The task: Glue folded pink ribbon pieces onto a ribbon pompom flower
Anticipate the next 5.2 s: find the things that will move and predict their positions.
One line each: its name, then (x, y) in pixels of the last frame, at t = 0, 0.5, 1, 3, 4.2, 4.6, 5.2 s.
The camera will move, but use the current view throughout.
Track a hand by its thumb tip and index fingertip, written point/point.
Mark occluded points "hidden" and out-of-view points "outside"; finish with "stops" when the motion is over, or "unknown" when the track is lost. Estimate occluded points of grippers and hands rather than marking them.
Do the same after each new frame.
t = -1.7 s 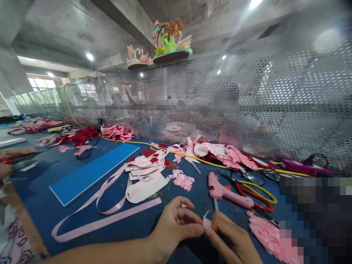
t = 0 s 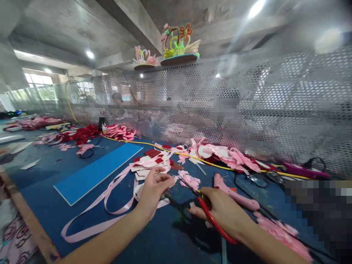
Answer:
red and yellow scissors: (206, 206) (201, 209) (201, 208) (206, 214) hidden hidden (209, 214)
small folded pink ribbon piece: (175, 179) (177, 184) (180, 190) (181, 193) (186, 197) (188, 198) (194, 204)
left hand: (175, 179)/(165, 171) (179, 184)/(167, 172) (181, 189)/(167, 174) (182, 188)/(176, 179) (190, 196)/(178, 183) (190, 197)/(179, 184) (194, 200)/(182, 189)
right hand: (191, 208)/(203, 209) (189, 218)/(203, 219) (190, 215)/(202, 225) (201, 201)/(212, 242) unknown

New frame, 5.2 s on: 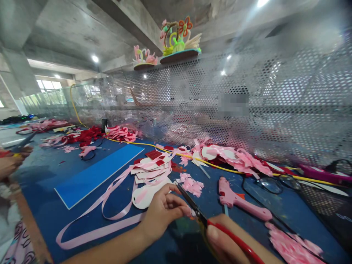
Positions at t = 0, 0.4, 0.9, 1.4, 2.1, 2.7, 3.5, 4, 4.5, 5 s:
red and yellow scissors: (209, 226) (227, 205) (243, 186) (243, 186) (235, 183) (253, 175) stops
pink hot glue gun: (236, 199) (236, 199) (236, 199) (236, 199) (236, 199) (236, 199) (227, 200) (220, 251) stops
small folded pink ribbon piece: (193, 213) (187, 209) (194, 217) (181, 201) (179, 198) (179, 200) (182, 202) (184, 206) (185, 210) (185, 211)
left hand: (192, 209)/(181, 195) (190, 204)/(182, 187) (195, 212)/(183, 186) (183, 198)/(173, 186) (181, 196)/(172, 186) (183, 197)/(174, 187) (184, 199)/(174, 187) (183, 205)/(176, 189) (184, 207)/(180, 191) (184, 209)/(181, 193)
right hand: (203, 233)/(203, 236) (220, 192)/(215, 182) (206, 217)/(197, 221) unknown

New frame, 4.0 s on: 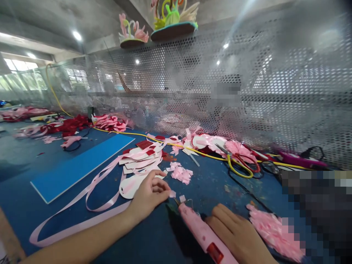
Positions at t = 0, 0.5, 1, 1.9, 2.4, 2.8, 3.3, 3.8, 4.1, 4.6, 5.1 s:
pink hot glue gun: (205, 235) (205, 235) (205, 235) (203, 237) (210, 202) (220, 205) stops
small folded pink ribbon piece: (172, 194) (174, 197) (174, 199) (171, 194) (174, 195) (180, 205) (190, 225) (190, 222) (190, 224) (191, 236) (181, 218)
left hand: (172, 192)/(166, 178) (173, 195)/(169, 180) (172, 197)/(170, 181) (168, 191)/(166, 177) (174, 193)/(166, 178) (182, 203)/(172, 186) (192, 223)/(180, 193) (190, 225)/(183, 198) (190, 224)/(184, 198) (183, 234)/(192, 218) (182, 242)/(193, 245)
right hand: (211, 228)/(206, 235) (213, 225)/(211, 239) (214, 224)/(212, 238) (212, 227)/(208, 236) (225, 214)/(209, 190) (190, 259)/outside (192, 227)/(188, 227) (195, 222)/(195, 230) (194, 225)/(195, 233) (197, 233)/(197, 243) (198, 235)/(201, 248)

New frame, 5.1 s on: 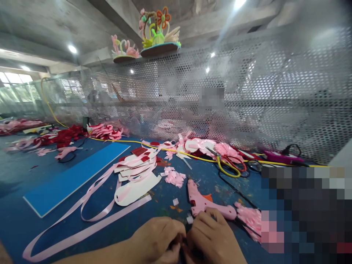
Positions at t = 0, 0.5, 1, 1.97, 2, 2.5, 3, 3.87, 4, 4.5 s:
small folded pink ribbon piece: (172, 218) (164, 205) hidden hidden hidden hidden hidden (184, 230) (179, 240) (183, 251)
small pale pink ribbon piece: (190, 219) (190, 219) (190, 219) (190, 219) (190, 219) (190, 219) (189, 220) (187, 224) (186, 225) (183, 244)
left hand: (174, 242)/(183, 243) (167, 205)/(164, 189) (166, 196)/(165, 194) (152, 182)/(178, 193) (152, 182)/(176, 190) (159, 186)/(161, 190) (181, 255)/(191, 225) (187, 235)/(181, 227) (184, 231)/(181, 226) (193, 247)/(204, 253)
right hand: (188, 233)/(190, 245) (193, 231)/(190, 239) (193, 232)/(189, 242) (190, 221)/(186, 225) (192, 220)/(188, 224) (199, 210)/(190, 207) (195, 223)/(191, 222) (194, 225)/(189, 231) (194, 224)/(190, 226) (191, 251)/(183, 250)

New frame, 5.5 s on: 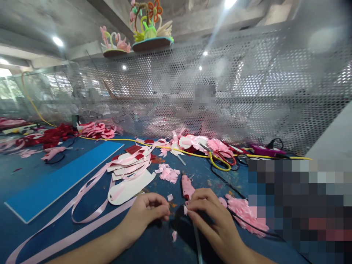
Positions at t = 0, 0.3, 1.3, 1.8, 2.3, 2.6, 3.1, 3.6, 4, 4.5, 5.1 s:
small pale pink ribbon piece: (185, 210) (178, 216) (177, 224) (177, 225) (178, 225) (180, 220) (179, 225) (171, 225) hidden hidden hidden
left hand: (171, 207)/(169, 210) (162, 194)/(159, 193) (147, 180)/(141, 205) unknown
right hand: (191, 209)/(187, 212) (186, 215)/(181, 217) (185, 222)/(180, 224) (184, 221)/(179, 223) (184, 221)/(180, 223) (187, 217)/(183, 220) (188, 218)/(183, 212) (187, 226)/(181, 217) (189, 226)/(182, 211) (185, 234)/(181, 208) (185, 231)/(181, 211)

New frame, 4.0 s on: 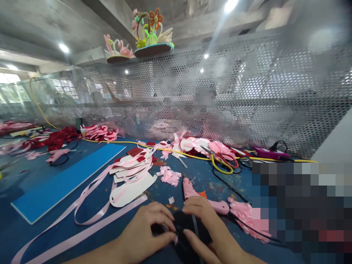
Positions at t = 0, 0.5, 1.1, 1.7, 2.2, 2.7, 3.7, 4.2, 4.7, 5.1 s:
small pale pink ribbon piece: hidden hidden hidden hidden (175, 236) (171, 233) (163, 226) stops
left hand: (176, 232)/(177, 235) (188, 260)/(189, 237) (184, 243)/(176, 245) (177, 224)/(180, 232) (177, 223)/(179, 233) (179, 233)/(172, 241) (164, 196)/(167, 202) (162, 210)/(164, 209) (164, 217)/(161, 213) (170, 218)/(167, 216)
right hand: (190, 229)/(183, 214) (186, 237)/(182, 211) (186, 234)/(182, 214) (187, 231)/(180, 213) (183, 240)/(168, 210) (184, 236)/(166, 218) (188, 222)/(182, 198) (188, 224)/(180, 203) (187, 224)/(178, 207) (187, 225)/(178, 209)

